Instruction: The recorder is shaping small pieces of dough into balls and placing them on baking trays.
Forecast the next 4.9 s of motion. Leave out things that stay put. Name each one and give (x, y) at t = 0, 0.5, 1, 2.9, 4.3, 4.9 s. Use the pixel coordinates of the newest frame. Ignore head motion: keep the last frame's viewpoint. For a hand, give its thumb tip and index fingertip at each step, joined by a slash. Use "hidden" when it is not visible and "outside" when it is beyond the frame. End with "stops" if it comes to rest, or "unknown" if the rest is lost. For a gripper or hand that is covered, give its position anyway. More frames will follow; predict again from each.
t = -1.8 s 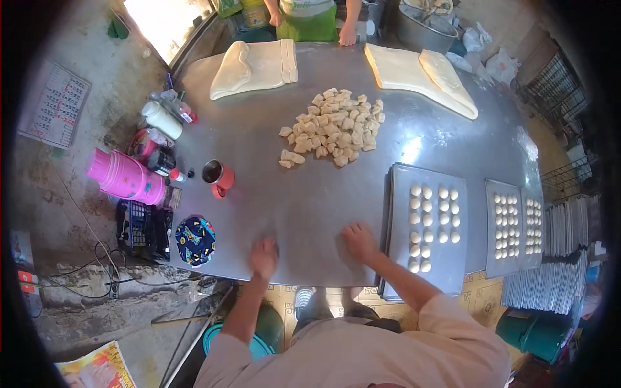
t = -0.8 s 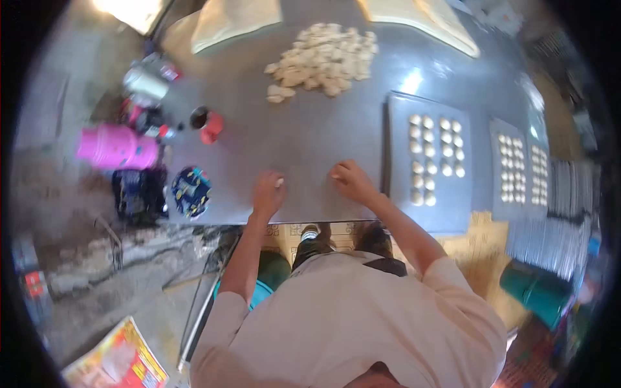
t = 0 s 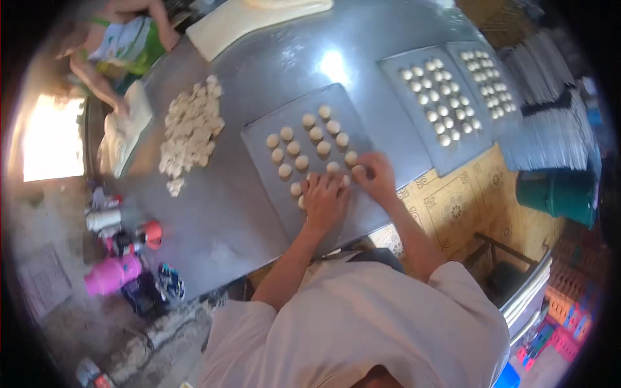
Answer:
small dough ball: hidden hidden (219, 239) hidden (347, 181) (336, 170)
small dough ball: hidden hidden hidden hidden (360, 172) (352, 160)
left hand: (347, 186)/(342, 176) (201, 162)/(200, 167) (219, 243)/(221, 248) (211, 249)/(208, 247) (351, 191)/(345, 181) (340, 178)/(333, 172)
right hand: (357, 168)/(360, 158) (328, 162)/(332, 154) (194, 148)/(192, 140) (244, 230)/(240, 225) (363, 181)/(366, 170) (358, 169)/(361, 155)

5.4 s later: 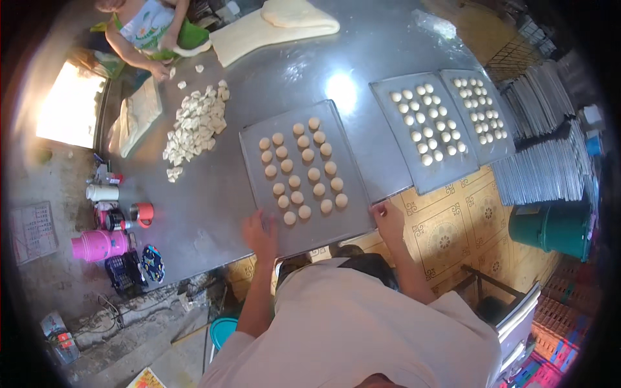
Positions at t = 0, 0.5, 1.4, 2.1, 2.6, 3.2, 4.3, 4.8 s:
metal baking tray of dough balls: (304, 175) (303, 177) (356, 187) (556, 201) (566, 160) (551, 112) (509, 30) (498, 12)
metal baking tray of dough balls: (426, 128) (426, 128) (426, 128) (426, 128) (426, 128) (451, 114) outside outside
metal baking tray of dough balls: (479, 113) (479, 113) (479, 113) (479, 113) (479, 113) (498, 107) outside outside
small dough ball: (319, 189) (317, 190) (387, 192) (567, 219) (577, 174) (561, 114) (518, 31) (505, 14)
small dough ball: (337, 183) (335, 187) (412, 186) (574, 224) (582, 176) (566, 115) (523, 32) (510, 15)
small dough ball: (313, 175) (312, 176) (378, 173) (568, 204) (575, 162) (554, 105) (509, 28) (498, 13)
small dough ball: (331, 168) (329, 171) (398, 166) (576, 209) (580, 164) (559, 105) (513, 28) (503, 15)
left hand: (279, 216)/(273, 215) (266, 243)/(266, 250) (309, 244)/(321, 240) (454, 177)/(456, 181) (462, 170)/(461, 170) (491, 143)/(486, 139) (492, 3)/(486, 2) outside
right hand: (371, 205)/(377, 206) (375, 210)/(378, 214) (396, 253)/(400, 251) (545, 269)/(546, 271) (571, 216)/(571, 202) (567, 150)/(563, 139) (528, 58)/(523, 53) (506, 31)/(506, 31)

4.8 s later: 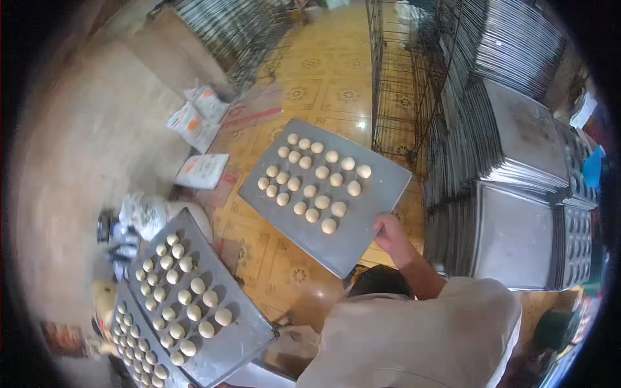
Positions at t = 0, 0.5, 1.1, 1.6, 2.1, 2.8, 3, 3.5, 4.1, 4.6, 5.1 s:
metal baking tray of dough balls: (322, 192) (320, 120) (326, 101) (315, 100) (325, 109) (369, 114) stops
metal baking tray of dough balls: (141, 344) (134, 149) (225, 22) (276, 11) (284, 23) (289, 31) (296, 35) (305, 38) (323, 42) (344, 37) (348, 42)
metal baking tray of dough balls: (194, 296) (197, 124) (256, 41) (289, 37) (296, 47) (303, 52) (306, 60) (314, 68) (339, 74) (365, 73) (367, 74)
small dough ball: (336, 179) (325, 108) (325, 92) (311, 93) (317, 105) (358, 112) (364, 110) (355, 99) stops
small dough ball: (347, 164) (334, 102) (333, 93) (313, 97) (316, 109) (357, 116) (363, 114) (354, 103) stops
small dough ball: (322, 172) (323, 111) (334, 99) (321, 104) (328, 113) (369, 115) (373, 113) hidden hidden hidden hidden
small dough ball: (332, 156) (332, 104) (342, 99) (324, 107) (327, 117) (368, 120) (372, 117) hidden hidden hidden hidden
left hand: (176, 359)/(176, 348) (148, 163)/(153, 164) (210, 41)/(212, 42) (260, 26)/(260, 26) (269, 31)/(273, 34) (275, 37)/(278, 39) (282, 43)/(284, 45) (294, 55)/(299, 55) (314, 60)/(317, 60) (342, 54)/(340, 53) (307, 65)/(309, 66)
right hand: (376, 222)/(376, 214) (342, 139)/(344, 138) (317, 121)/(319, 121) (297, 112)/(297, 113) (306, 116)/(306, 118) (346, 119)/(347, 119) (353, 120)/(352, 119) (309, 97)/(310, 97) (317, 79)/(318, 79) (343, 76)/(341, 77) (307, 78)/(307, 78)

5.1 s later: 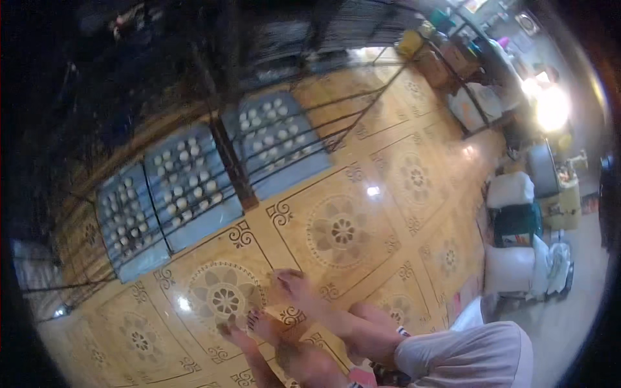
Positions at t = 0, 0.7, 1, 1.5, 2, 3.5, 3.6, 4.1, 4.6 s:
left hand: (228, 318)/(225, 315) (533, 297)/(539, 314) (578, 173)/(579, 187) (558, 64)/(557, 71) outside/(499, 1) outside outside outside outside
right hand: (282, 273)/(280, 274) (548, 249)/(548, 260) (573, 158)/(577, 167) (559, 70)/(546, 63) (527, 25)/(519, 21) outside outside outside outside

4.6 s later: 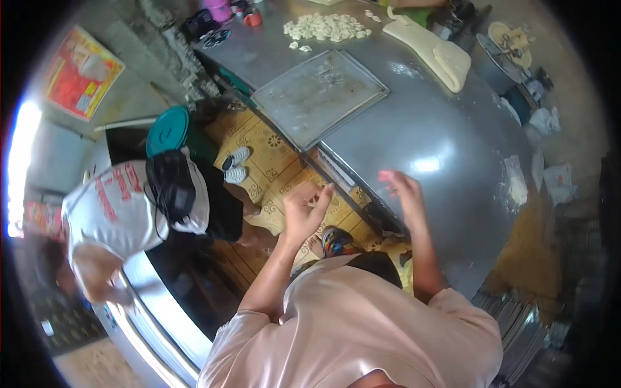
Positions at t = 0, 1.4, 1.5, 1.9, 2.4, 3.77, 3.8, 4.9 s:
small dough ball: hidden (285, 49) hidden hidden hidden hidden hidden (335, 63)
small dough ball: hidden (309, 56) (309, 57) hidden hidden hidden hidden (345, 71)
left hand: (331, 188)/(324, 199) (281, 47)/(285, 46) (261, 47)/(266, 42) (264, 43)/(266, 40) (261, 42)/(264, 41) (258, 50)/(260, 46) (259, 51)/(262, 47) (312, 37)/(310, 37)
right hand: (395, 177)/(385, 175) (305, 49)/(307, 47) (301, 50)/(303, 50) (294, 49)/(297, 50) (285, 53)/(287, 52) (274, 58)/(277, 56) (271, 57)/(274, 55) (340, 61)/(345, 59)

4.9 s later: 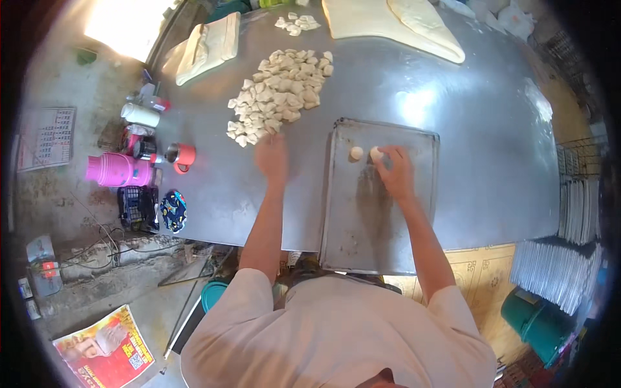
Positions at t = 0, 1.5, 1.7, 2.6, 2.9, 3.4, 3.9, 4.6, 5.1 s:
small dough ball: hidden (229, 204) hidden hidden hidden hidden (311, 184) (335, 176) (353, 170)
small dough ball: hidden hidden hidden hidden hidden hidden (339, 181) (376, 170) (376, 170)
small dough piece: hidden (285, 158) (285, 158) (285, 158) (285, 158) (285, 158) (285, 158) (306, 170) hidden
left hand: (291, 136)/(286, 138) (229, 186)/(228, 184) (235, 193)/(232, 191) (242, 197)/(243, 195) (248, 197)/(249, 194) (249, 195)/(241, 187) (313, 185)/(310, 176) (307, 174)/(305, 168) (229, 211)/(224, 205)
right hand: (376, 158)/(378, 149) (276, 195)/(279, 189) (283, 185)/(283, 179) (279, 188)/(276, 184) (268, 197)/(267, 194) (262, 199)/(261, 193) (335, 187)/(337, 176) (333, 165)/(337, 146) (280, 173)/(284, 169)

